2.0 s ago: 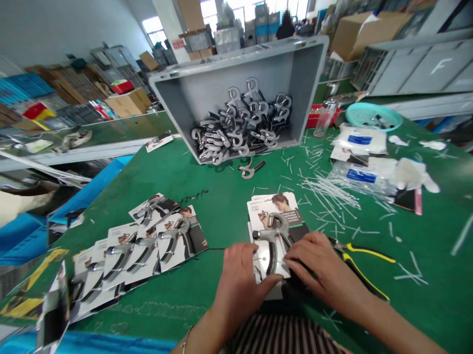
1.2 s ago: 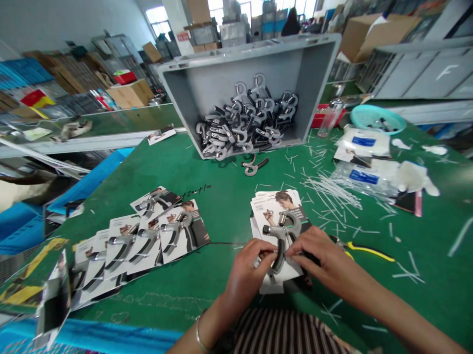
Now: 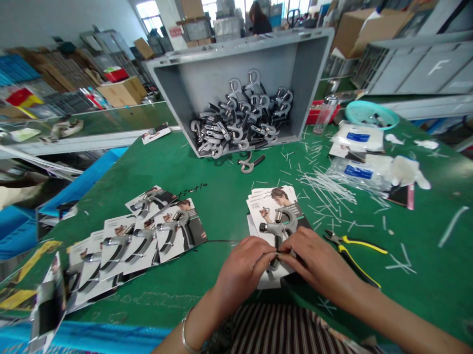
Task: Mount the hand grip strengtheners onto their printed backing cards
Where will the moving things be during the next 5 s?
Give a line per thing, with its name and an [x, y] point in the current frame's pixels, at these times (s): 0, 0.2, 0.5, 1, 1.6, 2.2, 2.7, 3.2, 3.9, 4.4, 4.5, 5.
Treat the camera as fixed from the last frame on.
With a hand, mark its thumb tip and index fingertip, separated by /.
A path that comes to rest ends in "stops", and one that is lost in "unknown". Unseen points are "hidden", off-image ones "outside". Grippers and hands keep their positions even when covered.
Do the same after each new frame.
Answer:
grey hand gripper on printed backing card: [281, 230] [282, 230] [282, 229] [282, 229] [272, 223] [273, 221] [271, 220] [241, 177] [243, 181] [187, 180] [176, 186] [97, 232]
yellow and black cutting pliers: [349, 250] [349, 250] [349, 250] [349, 250] [352, 239] [301, 219] [298, 221] [299, 231] [282, 232] [325, 278] [350, 255] [344, 252]
left hand: [274, 258]/[279, 259] [271, 260]/[272, 267] [282, 269]/[279, 257] [255, 245]/[255, 236] [260, 227]/[259, 226] [265, 226]/[262, 225] [261, 226]/[260, 225] [245, 201]/[241, 196] [250, 207]/[246, 203] [204, 195]/[203, 196] unknown
right hand: [281, 256]/[283, 257] [278, 257]/[281, 260] [281, 258]/[281, 260] [310, 249]/[307, 247] [354, 246]/[339, 242] [328, 216]/[291, 209] [317, 227]/[305, 223] [296, 245]/[290, 223] [281, 242]/[281, 227] [315, 276]/[310, 273] [340, 269]/[333, 261] [338, 210]/[338, 214]

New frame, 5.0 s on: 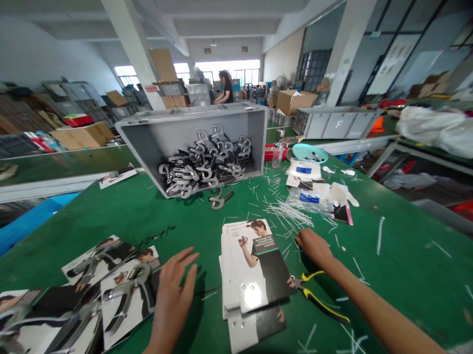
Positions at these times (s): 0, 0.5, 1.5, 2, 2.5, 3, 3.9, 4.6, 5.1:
printed backing card: [259, 264] [260, 254] [225, 263] [217, 268] [218, 267] [220, 268] [220, 268] [221, 270] [218, 274]
white zip tie: hidden hidden [256, 263] [232, 243] [233, 246] [220, 258] [216, 255] [217, 257] [214, 260]
left hand: [192, 266]/[194, 255] [264, 269]/[277, 257] [209, 258]/[206, 249] [189, 265]/[195, 259] [208, 261]/[212, 261] [205, 262]/[214, 263] unknown
right hand: [298, 235]/[300, 239] [296, 271]/[290, 274] [257, 250]/[259, 254] [228, 241]/[227, 244] [231, 247]/[229, 245] [221, 258]/[217, 261] [218, 254]/[216, 257] [222, 256]/[217, 258] [222, 259]/[210, 264]

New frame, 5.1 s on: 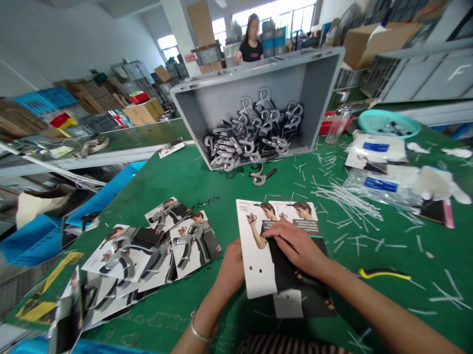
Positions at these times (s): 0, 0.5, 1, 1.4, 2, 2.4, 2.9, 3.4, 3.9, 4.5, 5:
printed backing card: [271, 250] [267, 247] [270, 238] [277, 240] [287, 232] [294, 228] [297, 261] [290, 268] [302, 282] [294, 284] [292, 285]
white zip tie: [267, 236] [263, 239] [281, 225] hidden hidden hidden hidden hidden hidden hidden hidden
white zip tie: hidden hidden hidden hidden hidden [361, 215] [313, 214] [294, 227] [297, 225] [281, 229] [276, 239]
left hand: [259, 255]/[262, 259] [256, 253]/[259, 257] [249, 241]/[250, 230] [266, 242]/[264, 233] unknown
right hand: [277, 237]/[264, 239] [271, 241]/[264, 239] [279, 227]/[279, 230] [345, 212]/[342, 213] [357, 202]/[350, 203] [362, 204]/[362, 212] [300, 217]/[297, 217] [277, 240]/[273, 240] [286, 236]/[286, 237] [279, 234]/[279, 236] [276, 244]/[269, 244]

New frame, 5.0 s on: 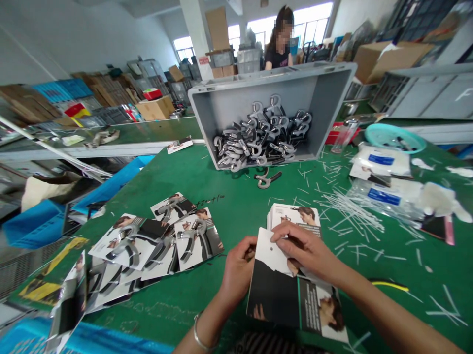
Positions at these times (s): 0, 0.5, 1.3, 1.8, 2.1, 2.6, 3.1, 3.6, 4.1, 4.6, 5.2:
printed backing card: [293, 283] [290, 296] [293, 244] [295, 246] stops
grey and black hand gripper: [267, 180] [267, 180] [265, 179] [304, 174] [294, 223] [296, 236] [294, 238] [294, 239] [294, 240] [292, 235] [291, 242]
white zip tie: [279, 239] [284, 250] [290, 264] [299, 267] [299, 267] [299, 267] [299, 267] [299, 267] [299, 267] hidden hidden
left hand: [269, 252]/[268, 245] [262, 238]/[261, 230] [279, 255]/[274, 242] [258, 218]/[250, 199] [276, 221]/[280, 211] [292, 224]/[297, 218] [295, 229]/[301, 229] [295, 229]/[302, 227] [294, 228]/[294, 231] [302, 268]/[303, 257] [274, 263]/[282, 258]
right hand: [280, 242]/[274, 242] [270, 260]/[271, 258] [268, 180]/[268, 175] [319, 181]/[308, 186] [314, 222]/[304, 236] [302, 246]/[300, 250] [301, 234]/[300, 241] [298, 238]/[296, 243] [298, 234]/[295, 234] [303, 234]/[301, 233] [296, 264]/[295, 269]

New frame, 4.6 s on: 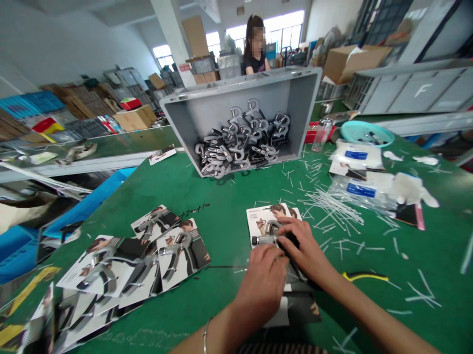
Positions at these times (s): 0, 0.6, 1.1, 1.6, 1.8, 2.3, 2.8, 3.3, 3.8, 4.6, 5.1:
yellow and black cutting pliers: [356, 279] [356, 279] [356, 279] [356, 279] [356, 279] [356, 279] [356, 279] [356, 279] [333, 278] [291, 255] [288, 253]
printed backing card: [279, 250] [279, 250] [279, 250] [279, 250] [279, 250] [279, 250] [275, 251] [264, 248] [271, 252] [267, 249] [266, 251]
grey and black hand gripper: [273, 239] [272, 247] [273, 248] [275, 248] [276, 248] [275, 246] [273, 244] [264, 246] [271, 250] [266, 248] [265, 249]
white zip tie: hidden hidden [268, 271] [275, 266] [274, 266] [272, 273] [271, 277] [270, 280] [269, 284] [263, 280] [260, 281]
left hand: [284, 273]/[285, 262] [255, 272]/[264, 266] [264, 270]/[267, 270] [268, 270]/[268, 269] [268, 271]/[270, 271] [269, 273]/[269, 279] [270, 278]/[263, 255] [239, 249]/[239, 242] [260, 262]/[255, 251] [255, 261]/[251, 249] [251, 252]/[251, 253]
right hand: [283, 238]/[281, 237] [277, 270]/[277, 275] [277, 279]/[273, 281] [280, 268]/[285, 274] [278, 269]/[285, 276] [273, 275]/[275, 272] [274, 270]/[275, 274] [351, 311]/[345, 262] [342, 289]/[324, 280] [308, 260]/[283, 234] [308, 261]/[293, 256]

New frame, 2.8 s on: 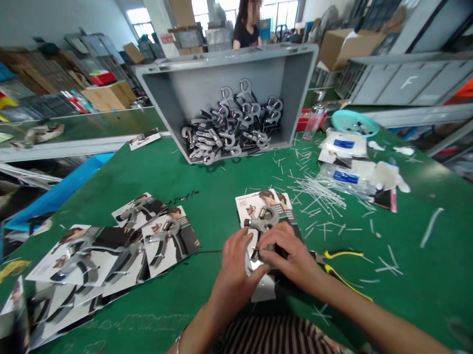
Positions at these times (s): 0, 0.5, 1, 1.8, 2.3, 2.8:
yellow and black cutting pliers: [335, 265] [335, 265] [318, 254] [283, 234] [279, 233] [264, 238]
printed backing card: [265, 234] [255, 231] [261, 235] [258, 232] [258, 234] [227, 192]
grey and black hand gripper: [264, 226] [254, 228] [262, 233] [256, 230] [256, 232] [221, 189]
white zip tie: [260, 258] [260, 261] [259, 264] [250, 262] [247, 262] [235, 217]
left hand: [260, 258]/[254, 237] [230, 232]/[230, 226] [250, 243]/[246, 234] [246, 243]/[242, 232] [242, 234]/[242, 236] [220, 210]/[223, 206]
right hand: [264, 250]/[264, 253] [331, 284]/[329, 242] [326, 265]/[310, 258] [296, 240]/[273, 217] [296, 242]/[283, 237] [265, 249]/[263, 226]

